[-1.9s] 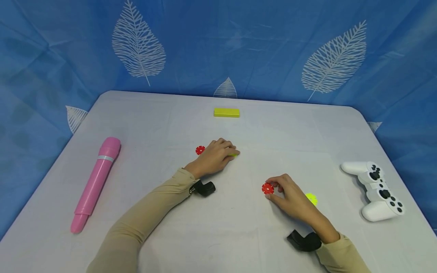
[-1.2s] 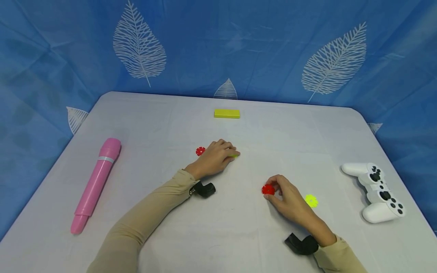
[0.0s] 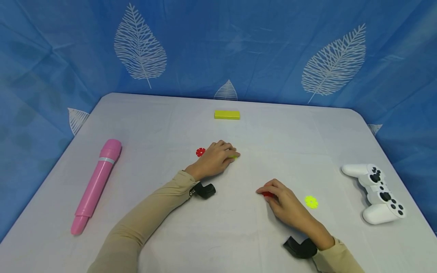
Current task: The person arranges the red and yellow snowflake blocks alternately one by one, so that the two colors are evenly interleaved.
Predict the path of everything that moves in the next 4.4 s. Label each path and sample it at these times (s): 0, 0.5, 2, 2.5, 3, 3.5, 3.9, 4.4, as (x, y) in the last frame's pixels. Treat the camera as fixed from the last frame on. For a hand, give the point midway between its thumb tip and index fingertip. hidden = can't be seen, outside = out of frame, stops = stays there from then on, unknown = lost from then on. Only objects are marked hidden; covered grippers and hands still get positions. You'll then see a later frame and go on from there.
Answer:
red snowflake block: (268, 193) (267, 193) (258, 175) (248, 154) (244, 152) (244, 153) stops
right hand: (264, 196) (264, 195) (257, 177) (247, 156) (244, 153) (243, 154) (242, 154) (247, 154)

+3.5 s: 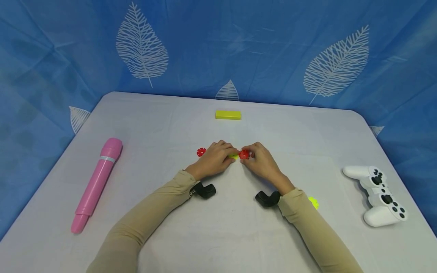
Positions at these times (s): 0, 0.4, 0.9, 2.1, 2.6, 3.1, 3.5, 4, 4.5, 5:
yellow snowflake block: (313, 202) (313, 202) (313, 202) (313, 202) (313, 202) (312, 204) (313, 205) (314, 206) (311, 207) (306, 210)
left hand: (238, 157) (238, 157) (238, 157) (249, 159) stops
right hand: (243, 155) (243, 154) (248, 155) (299, 191) (315, 201) (312, 203) (313, 205) (313, 205) (307, 207) (306, 210)

